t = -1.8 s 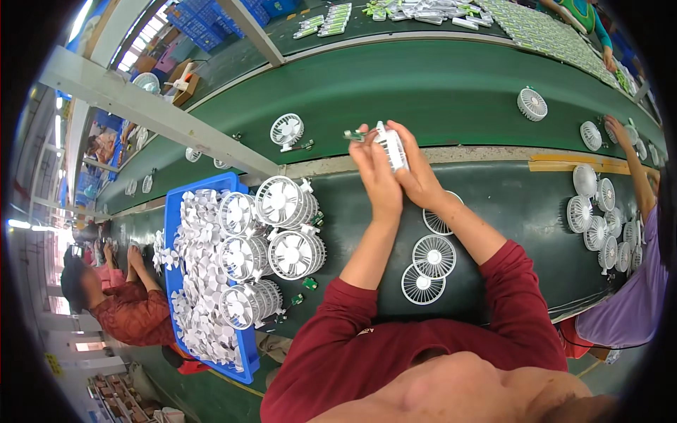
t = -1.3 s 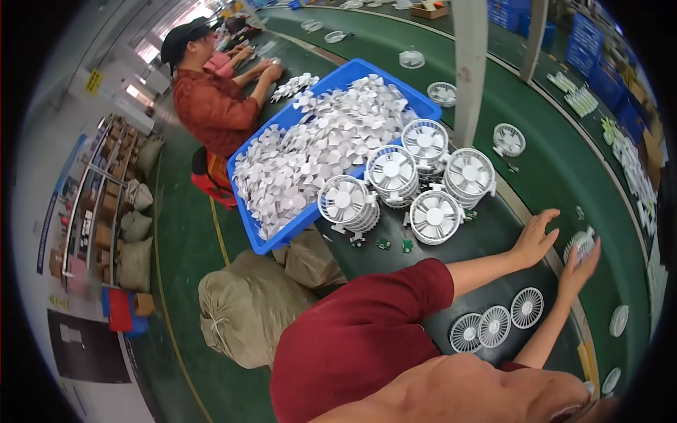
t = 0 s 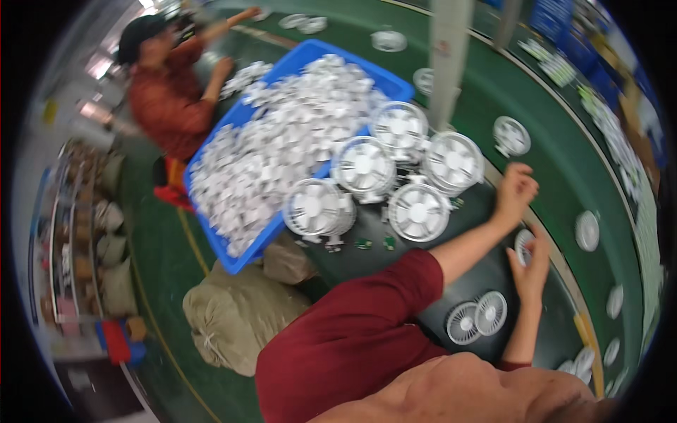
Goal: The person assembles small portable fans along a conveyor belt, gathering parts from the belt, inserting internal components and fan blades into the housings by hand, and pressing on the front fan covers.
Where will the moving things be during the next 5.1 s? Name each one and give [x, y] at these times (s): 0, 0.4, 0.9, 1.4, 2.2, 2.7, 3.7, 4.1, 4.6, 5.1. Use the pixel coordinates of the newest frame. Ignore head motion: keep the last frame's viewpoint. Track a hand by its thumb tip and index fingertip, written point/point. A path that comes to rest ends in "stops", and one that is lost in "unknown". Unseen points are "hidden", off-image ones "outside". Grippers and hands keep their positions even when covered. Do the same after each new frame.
white fan housing with blades: [512, 135] [512, 135] [517, 153] [541, 190] [565, 218] [568, 217] [552, 214] [593, 215] [596, 241] [596, 241]
round white fan cover: [525, 247] [531, 231] [524, 148] [546, 185] [571, 214] [574, 211] [555, 213] [594, 213] [598, 241] [598, 241]
white fan housing with blades: [425, 80] [425, 80] [425, 80] [425, 80] [425, 80] [425, 80] [425, 80] [425, 80] [526, 160] [543, 178]
white fan housing with blades: [388, 40] [388, 40] [388, 40] [388, 40] [388, 40] [388, 40] [388, 40] [388, 40] [388, 40] [469, 90]
left hand: [529, 183]/[524, 168] [518, 163]/[512, 153] [514, 161]/[512, 152] [538, 179]/[547, 168] [554, 197]/[555, 167] [550, 188]/[552, 160] [531, 166]/[535, 167] [537, 190]/[537, 178] [515, 191]/[513, 181] [511, 217]/[513, 207]
right hand: [509, 252]/[526, 246] [514, 242]/[529, 223] [520, 154]/[531, 134] [545, 185]/[553, 163] [573, 192]/[561, 172] [567, 197]/[564, 169] [539, 193]/[546, 167] [570, 206]/[587, 198] [527, 167]/[536, 146] [472, 105]/[477, 80]

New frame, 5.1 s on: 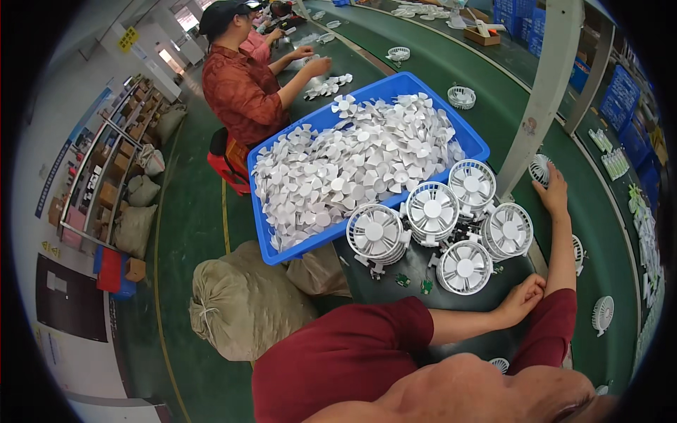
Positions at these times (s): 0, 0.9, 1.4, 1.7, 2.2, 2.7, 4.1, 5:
round white fan cover: [498, 366] [498, 366] [498, 366] [498, 366] [498, 366] [498, 366] [509, 353] [561, 344]
white fan housing with blades: [577, 254] [577, 254] [577, 286] [573, 294] [504, 279] [471, 265] stops
white fan housing with blades: [541, 169] [588, 276] [584, 282] [580, 291] [517, 281] [478, 259] [509, 270] [568, 366]
left hand: [539, 297]/[543, 289] [540, 300]/[544, 294] [542, 301]/[545, 298] [544, 314]/[550, 305] [479, 317]/[480, 272] [438, 298]/[443, 269] [493, 200]/[496, 188] [548, 313]/[558, 305]
right hand: [537, 183]/[548, 160] [594, 279]/[590, 282] [590, 278]/[590, 283] [589, 288]/[585, 289] [536, 258]/[531, 258] [528, 278]/[530, 280] [487, 348]/[515, 330] [542, 330]/[568, 308]

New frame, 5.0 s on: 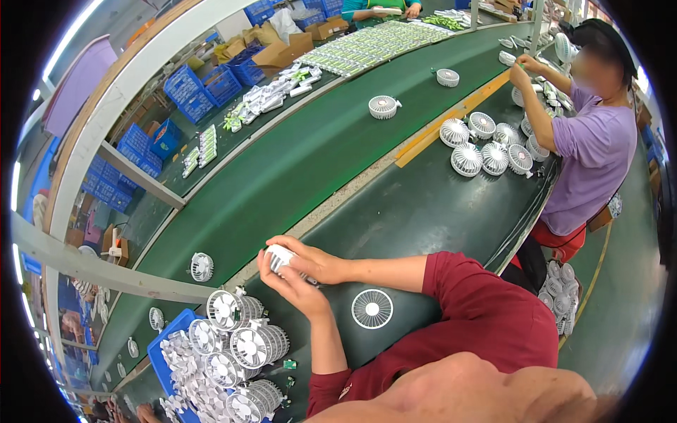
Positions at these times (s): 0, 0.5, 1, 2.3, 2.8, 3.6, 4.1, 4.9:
round white fan cover: [282, 257] [295, 266] [292, 264] [369, 118] stops
round white fan cover: [372, 309] [372, 309] [372, 309] [369, 291] [336, 209] [308, 227] [305, 224] [286, 222]
white fan housing with blades: [278, 262] [289, 271] [287, 270] [369, 120] stops
white fan housing with blades: [201, 266] [201, 266] [201, 266] [254, 224] [275, 218] [304, 236] [297, 232] [284, 227]
left hand: [272, 269]/[272, 251] [265, 273]/[271, 252] [279, 276]/[269, 258] [244, 226]/[239, 227] [270, 230]/[264, 224] [281, 234]/[292, 217] [266, 240]/[272, 222] [289, 237]/[278, 228]
right hand: [285, 272]/[269, 243] [300, 295]/[275, 248] [293, 279]/[272, 247] [369, 296]/[352, 278] [328, 219]/[327, 210] [317, 253]/[292, 214] [297, 253]/[291, 215] [296, 236]/[291, 210]

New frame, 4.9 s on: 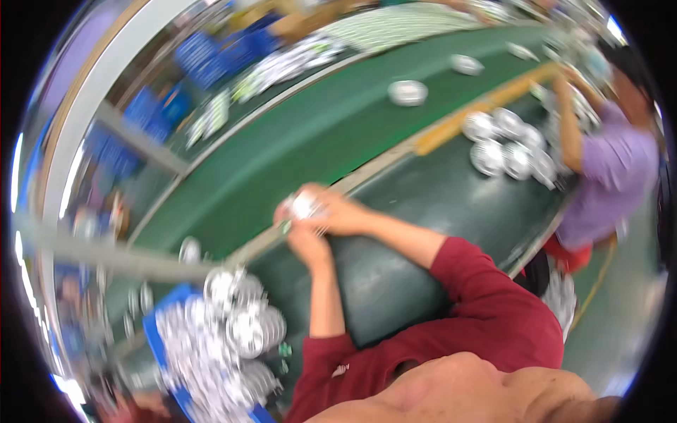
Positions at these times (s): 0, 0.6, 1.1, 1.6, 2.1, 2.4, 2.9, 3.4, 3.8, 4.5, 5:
round white fan cover: [306, 203] [336, 158] [336, 158] [336, 158] [336, 158] [336, 158] hidden hidden hidden hidden hidden
white fan housing with blades: [303, 208] [336, 160] [336, 160] [336, 160] [336, 160] [336, 160] hidden hidden hidden hidden hidden
left hand: [304, 215]/[293, 204] [377, 246]/[366, 236] [376, 244]/[373, 238] [376, 249]/[375, 243] [384, 248]/[384, 243] [374, 263]/[373, 257] [355, 276]/[353, 270] [348, 281]/[346, 275] [349, 278]/[345, 272] [356, 266]/[352, 259] [378, 249]/[373, 243]
right hand: [313, 215]/[310, 186] [349, 179]/[345, 172] [351, 177]/[346, 169] [353, 178]/[347, 170] [354, 176]/[347, 169] [347, 181]/[344, 175] [341, 185]/[340, 179] [341, 186]/[340, 178] [341, 186]/[340, 179] [349, 182]/[345, 176] [355, 178]/[347, 171]

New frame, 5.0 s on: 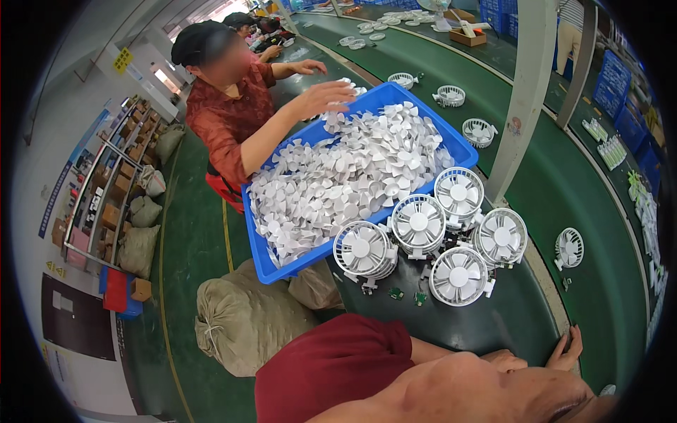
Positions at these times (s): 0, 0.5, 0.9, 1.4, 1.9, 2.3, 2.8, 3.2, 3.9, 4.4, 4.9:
white fan housing with blades: [569, 247] [569, 247] [569, 247] [588, 263] [543, 169] [504, 155] [540, 196] [544, 227] [536, 225] [543, 277] [509, 298]
white fan housing with blades: [478, 132] [478, 132] [478, 132] [478, 132] [478, 132] [478, 132] [524, 201] [535, 233] [525, 228] [529, 279] [501, 302]
left hand: [510, 381]/[517, 376] [511, 380]/[517, 379] [509, 378]/[517, 380] [506, 383]/[512, 386] [499, 384]/[500, 384] [503, 389]/[507, 379] [498, 390]/[504, 384] [507, 388]/[511, 388] stops
right hand: [566, 337]/[573, 329] [564, 335]/[571, 326] [572, 328]/[586, 316] [578, 271]/[591, 256] [545, 183]/[550, 174] [508, 180]/[518, 161] [538, 220]/[552, 200] [530, 257]/[549, 228] [526, 251]/[546, 226] [526, 302]/[555, 276] [506, 338]/[522, 293]

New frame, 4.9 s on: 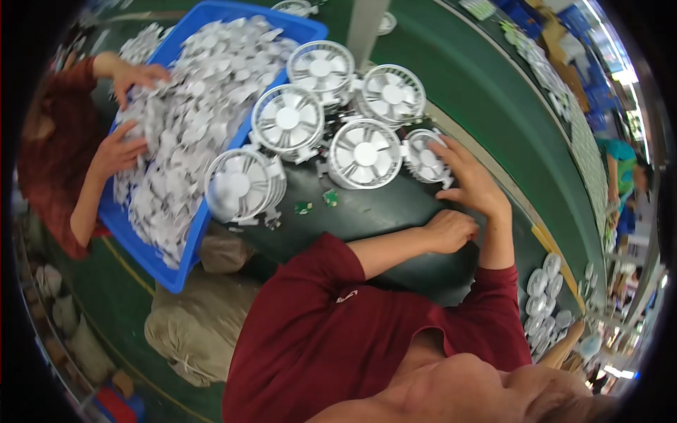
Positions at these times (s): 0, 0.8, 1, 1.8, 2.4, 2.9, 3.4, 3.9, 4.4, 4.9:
white fan housing with blades: [384, 22] [397, 29] outside [341, 12] [483, 110] [442, 149] stops
white fan housing with blades: [293, 8] [293, 8] [293, 8] [331, 14] [472, 116] [433, 156] stops
left hand: [465, 235]/[469, 238] [471, 237]/[470, 231] [476, 222]/[474, 223] [473, 237]/[477, 221] [463, 232]/[471, 234] [461, 226]/[467, 229] [407, 279]/[419, 273] [285, 269]/[289, 266] [285, 256]/[285, 252] [303, 253]/[302, 248]
right hand: [441, 193]/[436, 145] [382, 43]/[386, 19] [365, 13]/outside [343, 39]/[338, 12] [475, 145]/[483, 105] [478, 183]/[489, 169] [475, 182]/[479, 179] [473, 179]/[472, 174] [476, 185]/[479, 181] [476, 180]/[479, 174]

